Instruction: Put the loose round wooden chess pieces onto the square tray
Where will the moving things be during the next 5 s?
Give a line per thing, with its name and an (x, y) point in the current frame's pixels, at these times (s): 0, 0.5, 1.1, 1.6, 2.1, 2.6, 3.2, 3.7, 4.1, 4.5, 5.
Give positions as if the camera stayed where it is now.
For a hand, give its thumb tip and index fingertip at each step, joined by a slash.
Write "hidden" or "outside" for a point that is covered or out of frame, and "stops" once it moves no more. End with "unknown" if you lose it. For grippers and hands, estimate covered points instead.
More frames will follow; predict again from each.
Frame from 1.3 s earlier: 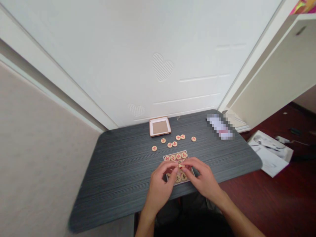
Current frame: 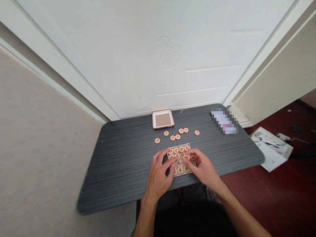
round wooden chess piece: (187, 157) (187, 159) (187, 159) (180, 163) stops
left hand: (172, 165)/(178, 158) (172, 165)/(176, 156) (171, 164)/(175, 158) (171, 164)/(174, 158) (171, 164)/(174, 159) (172, 165)/(175, 159) (172, 164)/(175, 159) (172, 167)/(180, 164) (172, 166)/(177, 161) (170, 164)/(174, 160) (169, 163)/(173, 160)
right hand: (185, 161)/(186, 156) (187, 160)/(184, 159) (187, 160)/(183, 158) (181, 163)/(179, 164) (182, 166)/(180, 166) (180, 167)/(179, 166) (181, 166)/(179, 166) (188, 155)/(184, 154) (193, 139)/(189, 138) (196, 134)/(195, 131) (198, 140)/(196, 136)

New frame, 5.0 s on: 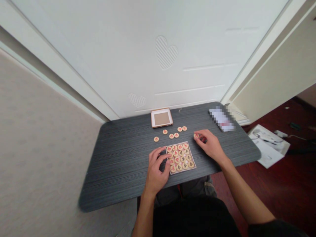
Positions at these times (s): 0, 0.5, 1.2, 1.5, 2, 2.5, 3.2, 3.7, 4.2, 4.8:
round wooden chess piece: (196, 136) (192, 149) (188, 155) (187, 153) (188, 151) (189, 150) (186, 150) (182, 153) stops
right hand: (196, 138)/(194, 134) (192, 154)/(189, 149) (188, 157)/(184, 155) (189, 155)/(183, 152) (189, 155)/(184, 148) (189, 153)/(188, 149) (187, 153)/(183, 149) (183, 155)/(181, 152) (183, 154)/(181, 153) (184, 157)/(181, 155)

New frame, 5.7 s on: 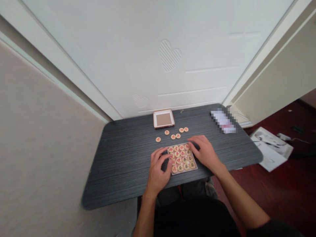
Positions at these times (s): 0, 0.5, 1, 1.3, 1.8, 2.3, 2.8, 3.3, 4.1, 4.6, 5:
round wooden chess piece: (181, 130) (181, 130) (184, 135) (183, 149) (178, 162) (182, 167) (179, 169) (185, 175) (191, 155) (187, 157) (186, 159)
left hand: (170, 161)/(173, 157) (169, 161)/(172, 157) (169, 161)/(172, 157) (170, 160)/(172, 156) (175, 164)/(175, 161) (181, 167)/(178, 165) (182, 170)/(177, 167) (183, 173)/(182, 175) (164, 158)/(163, 157) stops
right hand: (190, 145)/(187, 142) (182, 132)/(180, 131) (186, 138)/(183, 134) (185, 154)/(182, 147) (181, 169)/(177, 160) (183, 173)/(180, 165) (183, 175)/(177, 166) (186, 182)/(183, 172) (192, 157)/(188, 155) (189, 159)/(187, 158) (187, 159)/(185, 159)

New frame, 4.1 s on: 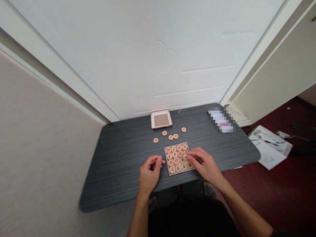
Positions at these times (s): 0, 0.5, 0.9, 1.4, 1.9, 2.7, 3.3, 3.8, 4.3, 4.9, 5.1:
round wooden chess piece: (188, 156) (185, 158) (183, 159) stops
round wooden chess piece: (156, 140) (156, 140) (156, 140) (156, 140) (156, 140) (156, 140) (156, 140) (156, 140) (156, 141) (168, 146) (171, 148)
left hand: (161, 159)/(160, 159) (160, 159)/(159, 158) (159, 159)/(159, 159) (160, 159)/(159, 159) (160, 159)/(159, 159) (160, 159)/(159, 159) (161, 156)/(161, 156) (159, 141)/(157, 137) (159, 141)/(158, 138) (172, 148)/(169, 144) (176, 149)/(173, 146)
right hand: (189, 157)/(185, 156) (187, 159)/(185, 159) (184, 160)/(182, 159) (185, 163)/(183, 162) (184, 165)/(183, 163) (185, 164)/(183, 162) (196, 151)/(193, 149) (199, 150)/(195, 149) stops

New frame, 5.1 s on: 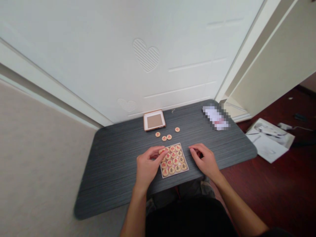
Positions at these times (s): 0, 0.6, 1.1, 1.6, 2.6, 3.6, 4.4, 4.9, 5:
round wooden chess piece: (162, 151) (166, 151) (165, 151) (165, 150) (170, 162) (171, 169) stops
left hand: (167, 152)/(164, 149) (169, 154)/(168, 151) (167, 150)/(167, 147) (168, 152)/(166, 147) (170, 166)/(170, 162) (172, 169)/(174, 170) (170, 166)/(171, 165) (156, 140)/(157, 136) (158, 137)/(158, 133)

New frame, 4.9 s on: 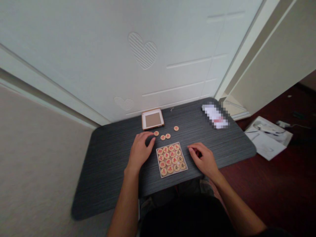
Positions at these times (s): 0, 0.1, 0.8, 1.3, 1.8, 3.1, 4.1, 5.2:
round wooden chess piece: (157, 133) (156, 133) (156, 136) (165, 149) (166, 151) (172, 149) (179, 152) (178, 153)
left hand: (155, 139)/(155, 135) (157, 137)/(156, 132) (158, 138)/(157, 133) (168, 152)/(167, 148) (168, 153)/(167, 151) (172, 153)/(172, 149) (177, 156)/(178, 152) (155, 153)/(156, 151)
right hand: (191, 150)/(188, 149) (191, 150)/(188, 149) (190, 149)/(187, 148) (191, 150)/(187, 149) (191, 151)/(187, 150) (184, 157)/(178, 148) (182, 155)/(180, 152) (181, 154)/(178, 153)

